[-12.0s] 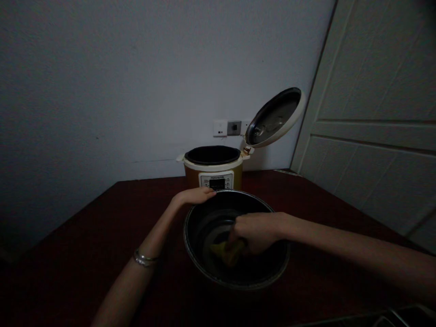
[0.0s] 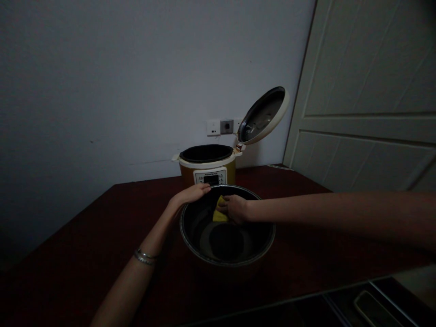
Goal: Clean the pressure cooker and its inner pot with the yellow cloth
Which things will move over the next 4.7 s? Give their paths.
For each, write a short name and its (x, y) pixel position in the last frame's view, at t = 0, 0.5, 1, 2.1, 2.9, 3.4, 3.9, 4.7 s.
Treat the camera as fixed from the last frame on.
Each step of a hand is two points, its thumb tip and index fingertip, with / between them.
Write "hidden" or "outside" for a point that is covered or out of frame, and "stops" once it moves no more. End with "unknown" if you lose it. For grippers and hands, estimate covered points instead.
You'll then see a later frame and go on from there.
yellow cloth: (220, 211) (212, 248) (252, 248) (215, 252) (231, 250) (250, 244) (256, 243) (229, 211)
left hand: (212, 191)/(210, 196) (212, 190)/(209, 196) (213, 190)/(210, 196) (212, 189)/(209, 197) (222, 209)/(223, 221) (251, 249)/(251, 263) (260, 235)/(271, 249) (216, 207)/(222, 219)
right hand: (232, 226)/(227, 227) (192, 221)/(192, 240) (234, 231)/(253, 245) (203, 235)/(207, 255) (226, 236)/(228, 253) (266, 201)/(264, 186) (262, 203)/(254, 194) (256, 209)/(247, 195)

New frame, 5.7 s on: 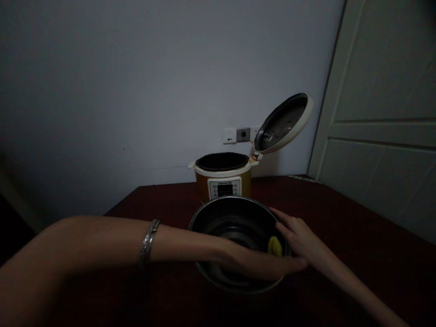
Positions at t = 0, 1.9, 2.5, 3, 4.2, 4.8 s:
yellow cloth: hidden (273, 254) (216, 264) (232, 214) (272, 238) (205, 239)

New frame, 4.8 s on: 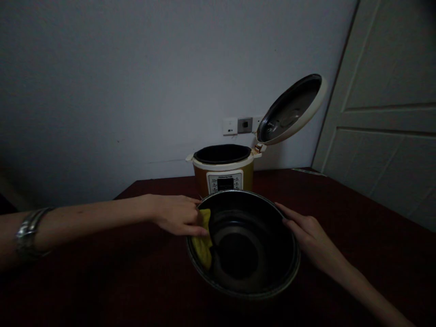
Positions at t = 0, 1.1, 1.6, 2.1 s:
yellow cloth: (203, 239) (275, 267) (260, 277) (217, 222)
left hand: (205, 234)/(194, 238) outside/(281, 307) (265, 320)/(260, 312) (213, 227)/(211, 226)

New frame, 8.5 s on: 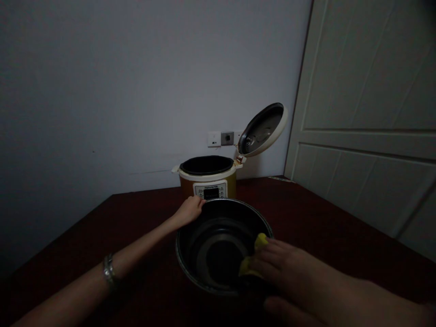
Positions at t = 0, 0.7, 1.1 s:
yellow cloth: (236, 229) (202, 283) (213, 300)
left hand: (204, 201)/(202, 209) (203, 199)/(199, 204) (236, 272)/(214, 297)

